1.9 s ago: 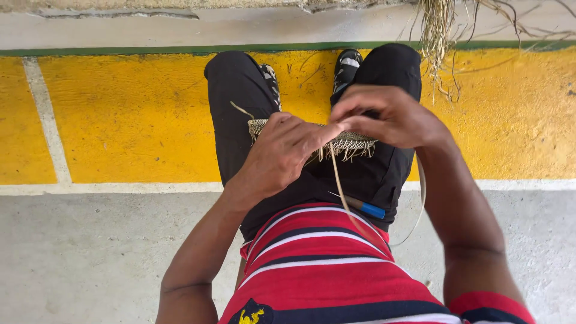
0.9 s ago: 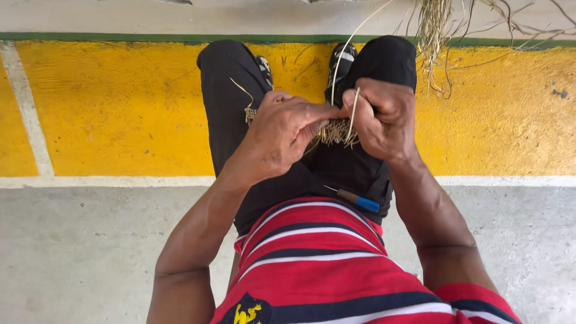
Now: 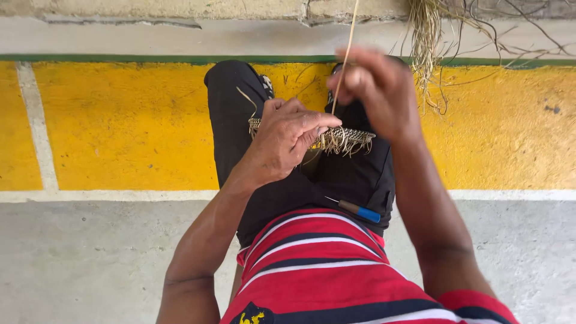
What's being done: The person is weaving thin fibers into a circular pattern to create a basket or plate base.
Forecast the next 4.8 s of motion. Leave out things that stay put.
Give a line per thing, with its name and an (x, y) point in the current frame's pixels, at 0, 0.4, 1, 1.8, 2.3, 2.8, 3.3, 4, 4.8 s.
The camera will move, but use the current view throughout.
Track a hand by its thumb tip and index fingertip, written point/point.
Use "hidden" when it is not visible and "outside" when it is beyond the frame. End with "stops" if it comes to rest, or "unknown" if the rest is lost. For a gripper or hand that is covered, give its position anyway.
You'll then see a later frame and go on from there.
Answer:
pale weaving fiber strand: (347, 54) (344, 100) (348, 91) (354, 77) (366, 69) (367, 66) (458, 123) (374, 148) (363, 123)
left hand: (324, 129)/(340, 120) (331, 128)/(342, 125) (312, 123)/(327, 114) (314, 121)/(329, 108) (315, 121)/(330, 108) (314, 123)/(330, 107) (315, 125)/(332, 108) (317, 159)/(316, 144) (325, 149)/(324, 136)
right hand: (350, 67)/(344, 52) (348, 14)/(346, 35) unknown

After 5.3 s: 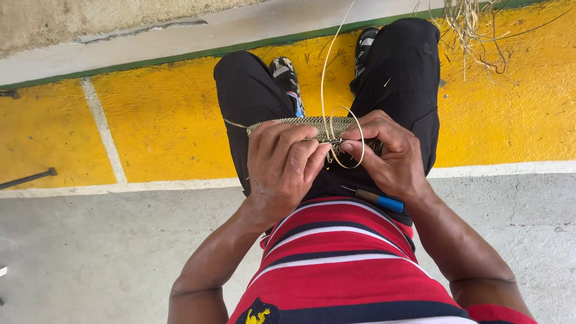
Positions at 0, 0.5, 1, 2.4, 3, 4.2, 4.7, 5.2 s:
round woven basket base: (317, 130) (321, 137) (316, 139) (310, 136) (308, 142) (310, 150) (322, 148) (316, 148)
pale weaving fiber strand: (353, 117) (365, 140) (381, 151) (363, 105) (348, 82) (323, 101) (353, 63) (379, 85)
left hand: (328, 146)/(316, 140) (323, 149)/(327, 134) (322, 152)/(329, 140) (312, 130)/(327, 115) (310, 126)/(325, 113) (312, 146)/(326, 136) (316, 145)/(330, 137) (310, 138)/(325, 126)
right hand: (344, 148)/(348, 140) (347, 119)/(346, 109) (357, 129)/(361, 142) (406, 45)/(422, 46) (338, 134)/(345, 134) (362, 69)/(350, 56) (457, 38)/(453, 58) outside

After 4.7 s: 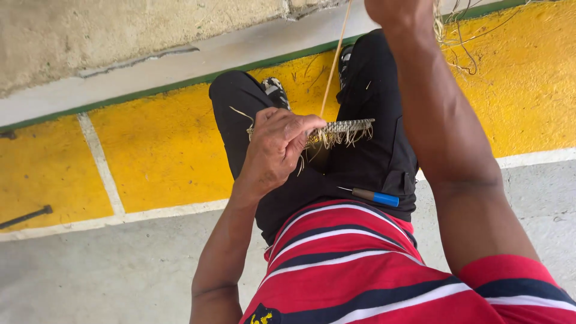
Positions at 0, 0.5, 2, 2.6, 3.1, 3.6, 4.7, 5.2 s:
round woven basket base: (315, 133) (312, 133) (301, 129) (304, 125) (313, 133) (305, 135) (227, 109) (243, 133)
pale weaving fiber strand: (337, 59) (350, 82) (324, 181) (314, 130) (321, 88) hidden hidden hidden
left hand: (309, 132)/(322, 122) (304, 125)/(316, 112) (305, 153)/(316, 137) (306, 162)/(315, 153) (310, 163)/(319, 153) (308, 187)/(304, 173) (195, 154)/(177, 147) (293, 163)/(284, 158)
right hand: (425, 27)/(425, 45) outside/(564, 75) (318, 138)/(309, 128) (332, 132)/(323, 114) (331, 27)/(342, 41) unknown

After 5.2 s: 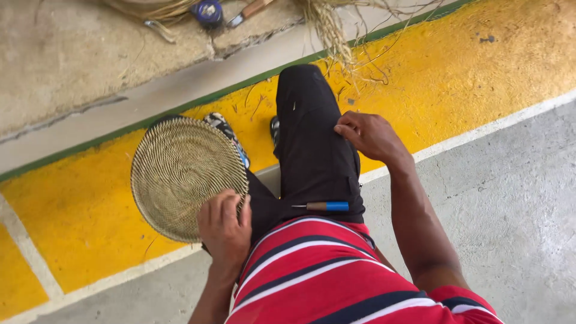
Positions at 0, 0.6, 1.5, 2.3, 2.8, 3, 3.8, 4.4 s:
round woven basket base: (189, 177) (255, 158) (261, 165) (264, 174) (266, 180) (266, 182) (267, 184) (267, 177)
left hand: (246, 195)/(235, 194) (295, 200)/(290, 192) (222, 180)/(221, 173) (221, 173)/(221, 171) (220, 175)/(220, 174) (221, 176)/(220, 174) (223, 177)/(222, 176) (220, 172)/(219, 170)
right hand: (337, 128)/(340, 126) (332, 127)/(336, 125) (400, 3)/outside outside (385, 3)/(390, 2) (384, 9)/(389, 4) outside (318, 1)/(315, 7)

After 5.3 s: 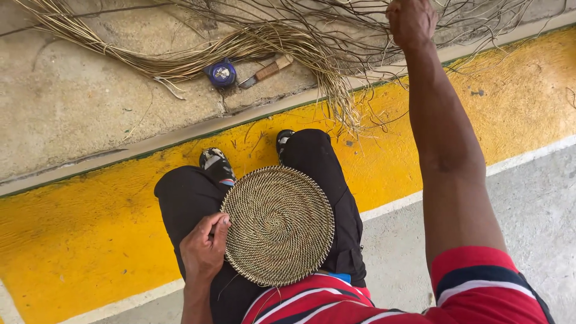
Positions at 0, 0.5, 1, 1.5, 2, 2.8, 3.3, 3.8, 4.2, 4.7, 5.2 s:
long dark fiber strand: hidden hidden hidden hidden hidden hidden (262, 86) (277, 74) (256, 91) (292, 87) (75, 310)
left hand: (227, 219)/(223, 215) (228, 220)/(225, 216) (228, 222)/(226, 218) (230, 222)/(227, 219) (233, 223)/(230, 219) (222, 195)/(224, 187) (246, 74)/(247, 78) (187, 79)/(193, 82) (108, 100)/(136, 95) (245, 107)/(259, 106) outside

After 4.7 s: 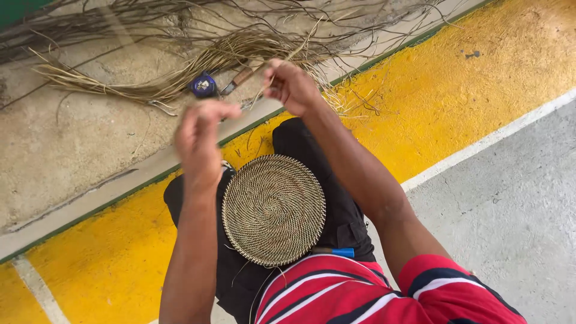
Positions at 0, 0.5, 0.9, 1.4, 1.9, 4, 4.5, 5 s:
long dark fiber strand: (259, 94) (94, 309) (189, 215) (308, 96) (356, 72) hidden hidden (299, 116)
left hand: (206, 116)/(223, 114) outside/(7, 267) (56, 160)/(76, 112) (278, 50)/(288, 37) outside (174, 8)/outside outside (141, 216)/(169, 196)
right hand: (279, 60)/(271, 63) (289, 16)/(284, 6) (273, 102)/(260, 100) (337, 133)/(334, 124) (427, 98)/(420, 93) unknown

